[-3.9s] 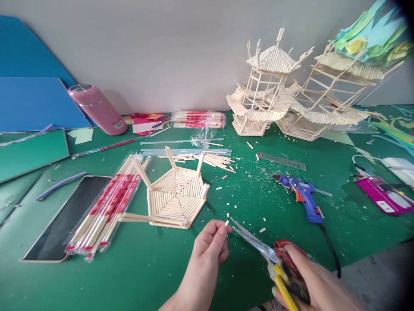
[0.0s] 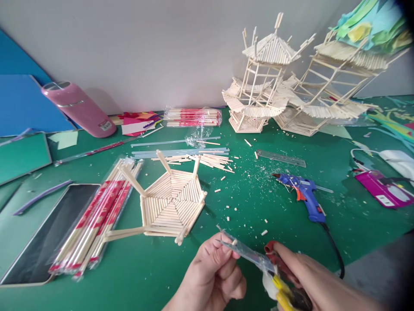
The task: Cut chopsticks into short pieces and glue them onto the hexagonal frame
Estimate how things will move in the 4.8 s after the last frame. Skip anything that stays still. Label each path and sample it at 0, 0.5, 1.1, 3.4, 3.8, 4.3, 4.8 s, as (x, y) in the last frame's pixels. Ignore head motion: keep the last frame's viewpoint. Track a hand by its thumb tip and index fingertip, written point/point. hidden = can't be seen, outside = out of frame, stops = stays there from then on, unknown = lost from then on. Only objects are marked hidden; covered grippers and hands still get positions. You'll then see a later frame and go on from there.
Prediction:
red and yellow handled scissors: (274, 273) (270, 266) (270, 267) (269, 261) (269, 263) (269, 259) (267, 257)
wooden chopstick length: (233, 244) (234, 242) (233, 243) (231, 236) (230, 242) (229, 239) (228, 236)
left hand: (231, 242)/(232, 256) (232, 245)/(232, 257) (233, 245)/(233, 257) (231, 239)/(231, 252) (231, 244)/(232, 255) (229, 241)/(230, 252) (227, 239)/(228, 249)
right hand: (292, 302)/(268, 262) (290, 296)/(268, 265) (286, 297)/(271, 272) (282, 281)/(270, 271) (284, 288)/(270, 270) (281, 280)/(269, 266) (281, 277)/(270, 265)

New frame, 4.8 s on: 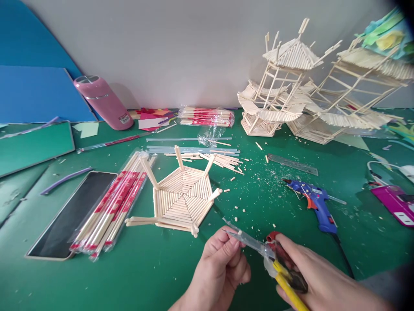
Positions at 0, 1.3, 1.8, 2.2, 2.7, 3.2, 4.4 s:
red and yellow handled scissors: (275, 260) (275, 266) (274, 261) (276, 264) (280, 242) (289, 230) (289, 241)
wooden chopstick length: (239, 234) (241, 239) (239, 232) (241, 238) (237, 235) (236, 232) (289, 225)
left hand: (238, 237)/(238, 247) (238, 242)/(241, 252) (239, 231)/(238, 246) (240, 237)/(242, 250) (239, 233)/(240, 244) (236, 230)/(239, 240) (290, 230)/(300, 235)
right hand: (289, 282)/(278, 269) (290, 299)/(268, 255) (284, 280)/(275, 267) (291, 291)/(278, 270) (284, 264)/(276, 256) (285, 250)/(288, 240) (308, 265)/(309, 232)

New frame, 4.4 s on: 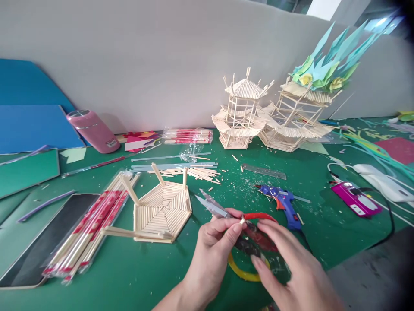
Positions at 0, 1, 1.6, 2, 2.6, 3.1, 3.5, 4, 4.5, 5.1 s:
red and yellow handled scissors: (245, 237) (248, 259) (248, 253) (251, 254) (246, 249) (244, 245) (239, 236) (233, 232) (242, 234) (258, 218)
wooden chopstick length: (242, 222) (247, 229) (245, 220) (248, 223) (241, 217) (243, 217) (237, 210) (231, 209) (239, 214) (232, 264)
left hand: (243, 226)/(249, 229) (249, 231)/(254, 238) (247, 221)/(250, 231) (251, 224)/(254, 234) (244, 217)/(247, 229) (246, 219)/(251, 227) (240, 212)/(245, 221) (234, 210)/(240, 220) (240, 214)/(248, 229) (228, 264)/(235, 273)
right hand: (262, 257)/(261, 227) (267, 279)/(264, 290) (279, 298)/(275, 306) (259, 255)/(247, 245) (278, 254)/(270, 257) (269, 234)/(261, 235) (255, 237)/(264, 214) (243, 249)/(245, 224) (241, 250)/(243, 230) (262, 228)/(269, 216)

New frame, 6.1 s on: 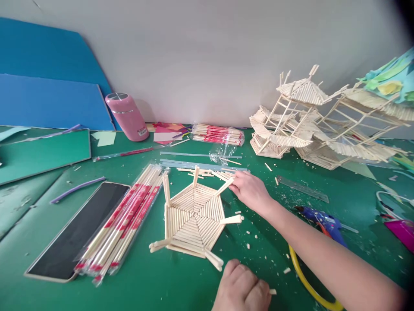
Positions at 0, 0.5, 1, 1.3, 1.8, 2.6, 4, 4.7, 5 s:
wooden chopstick length: (272, 292) (275, 293) (267, 282) (267, 282) (267, 281) (267, 281) (265, 283) (266, 287) outside
tiny cut chopstick piece: hidden hidden (265, 235) (247, 229) stops
tiny cut chopstick piece: hidden hidden hidden hidden hidden (294, 293) (253, 249) stops
left hand: (264, 284)/(265, 291) (267, 298)/(275, 298) (259, 285)/(269, 288) (259, 285)/(269, 286) (260, 284)/(268, 286) (259, 286)/(274, 286) (257, 288)/(264, 285) (260, 292)/(264, 295) outside
right hand: (230, 188)/(228, 182) (237, 200)/(237, 198) (267, 238)/(261, 239) (259, 235)/(257, 239) outside (303, 297)/(313, 310) (268, 242)/(269, 249) (253, 264)/(239, 259) (277, 305)/(252, 288)

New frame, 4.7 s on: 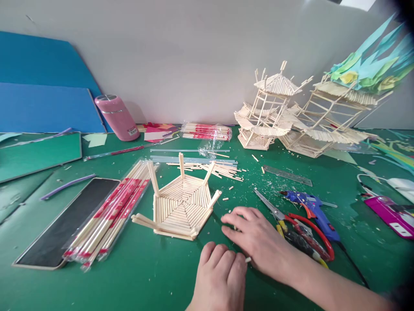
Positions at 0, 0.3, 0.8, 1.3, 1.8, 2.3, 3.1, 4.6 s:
wooden chopstick length: (248, 260) (248, 282) (224, 272) (242, 265) (246, 257) (242, 254) (237, 247) (229, 236)
left hand: (241, 264)/(246, 268) (240, 282)/(246, 286) (211, 281)/(226, 277) (234, 273)/(245, 276) (241, 262)/(245, 272) (238, 260)/(245, 266) (231, 254)/(241, 255) (256, 257)/(254, 268)
right hand: (237, 242)/(224, 239) (256, 272)/(234, 261) outside/(218, 248) (314, 299)/(304, 261) (278, 256)/(276, 256) (236, 226)/(232, 231) (240, 223)/(237, 227) (281, 255)/(273, 245)

